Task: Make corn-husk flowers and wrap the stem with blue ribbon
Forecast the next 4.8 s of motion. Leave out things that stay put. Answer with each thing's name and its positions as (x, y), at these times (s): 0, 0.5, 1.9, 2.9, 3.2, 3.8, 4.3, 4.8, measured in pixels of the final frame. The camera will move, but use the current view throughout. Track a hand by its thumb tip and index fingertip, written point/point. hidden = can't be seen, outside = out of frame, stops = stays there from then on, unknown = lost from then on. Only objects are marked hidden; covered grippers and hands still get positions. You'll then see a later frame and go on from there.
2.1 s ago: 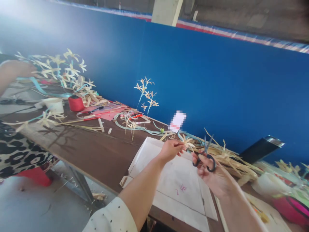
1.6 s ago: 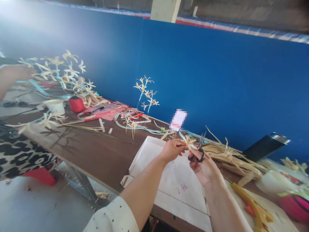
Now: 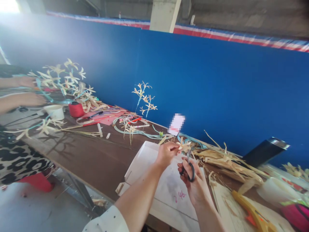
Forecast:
corn-husk flower: (185, 148) (183, 147) (184, 147) (183, 147) (178, 144) (174, 141) stops
black-handled scissors: (188, 164) (186, 163) (189, 164) (192, 164) (184, 168) stops
left hand: (182, 147)/(182, 152) (181, 147)/(181, 150) (180, 148)/(181, 150) (177, 146)/(179, 149) (173, 143)/(176, 143) stops
right hand: (184, 162)/(183, 158) (183, 160)/(181, 155) (184, 161)/(183, 158) (187, 162)/(185, 160) (182, 167)/(178, 164) (178, 169)/(176, 164) stops

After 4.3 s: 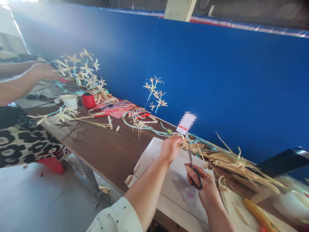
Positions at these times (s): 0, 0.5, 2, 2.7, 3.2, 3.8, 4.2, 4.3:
corn-husk flower: (186, 140) (186, 140) (189, 143) (191, 144) (193, 145) (191, 143) (191, 147) (193, 147)
black-handled scissors: (193, 169) (193, 169) (203, 176) (201, 171) (194, 181) stops
left hand: (181, 141)/(185, 142) (181, 141)/(185, 142) (185, 142)/(186, 142) (187, 144)/(188, 142) (187, 144)/(189, 143) (187, 145)/(188, 145) (189, 148)/(190, 148) (189, 149)/(191, 147)
right hand: (188, 168)/(185, 163) (188, 168)/(186, 164) (198, 172)/(205, 172) (202, 178)/(203, 171) (203, 176)/(201, 175) (200, 145)/(195, 145) (196, 147)/(195, 148) (196, 147)/(196, 147)

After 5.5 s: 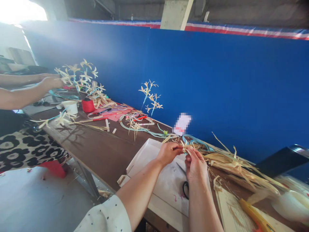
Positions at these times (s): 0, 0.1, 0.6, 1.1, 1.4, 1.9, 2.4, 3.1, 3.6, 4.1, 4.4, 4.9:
right hand: (188, 147)/(190, 148) (188, 148)/(190, 148) (188, 147)/(191, 149) (188, 147)/(191, 149) (194, 146)/(192, 149) (190, 147)/(193, 149) (190, 146)/(190, 146) (187, 147)/(188, 149) (187, 147)/(189, 150) (187, 147)/(188, 149) (188, 147)/(189, 149) (191, 147)/(194, 154)

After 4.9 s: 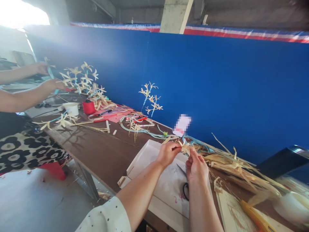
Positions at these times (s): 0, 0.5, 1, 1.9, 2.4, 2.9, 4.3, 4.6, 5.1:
corn-husk flower: (185, 147) (183, 146) (182, 144) (182, 144) (181, 143) (183, 143) (179, 144) (179, 141) (179, 140)
left hand: (182, 148)/(183, 148) (181, 146)/(181, 147) (180, 144)/(181, 144) (181, 145)/(181, 145) (180, 145)/(182, 145) (182, 146)/(182, 146) (178, 144)/(178, 145) (176, 142)/(176, 142) (176, 142)/(176, 142)
right hand: (191, 148)/(194, 155) (189, 148)/(190, 150) (186, 149)/(187, 146) (187, 149)/(187, 148) (187, 149)/(187, 146) (184, 149)/(184, 146) unknown

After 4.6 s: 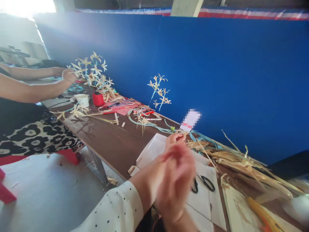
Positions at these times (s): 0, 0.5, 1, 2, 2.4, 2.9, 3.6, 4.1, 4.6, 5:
corn-husk flower: (187, 137) (187, 136) (191, 139) (195, 141) (193, 143) (193, 142) (197, 144) (199, 144) (199, 143) (196, 141)
left hand: (184, 138)/(184, 138) (184, 137)/(184, 138) (188, 140)/(188, 140) (194, 144)/(193, 140) (195, 144)/(194, 145) (192, 143)/(192, 145) (195, 145)/(196, 146) (198, 148)/(196, 134) (196, 145)/(196, 143) (192, 142)/(193, 143)
right hand: (171, 166)/(180, 149) (223, 144)/(232, 142) (193, 144)/(195, 142) (194, 145)/(192, 144) (193, 146)/(190, 146) (191, 146)/(189, 146) (195, 147)/(192, 148) (197, 148)/(195, 146) (195, 146)/(195, 146) (196, 146)/(198, 141)

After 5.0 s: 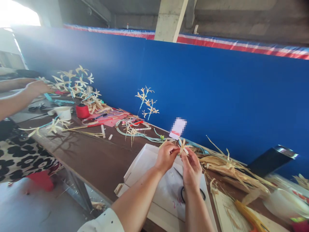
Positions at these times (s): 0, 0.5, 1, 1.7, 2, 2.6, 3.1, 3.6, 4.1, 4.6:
right hand: (183, 153)/(186, 147) (186, 153)/(186, 152) (179, 154)/(179, 153) stops

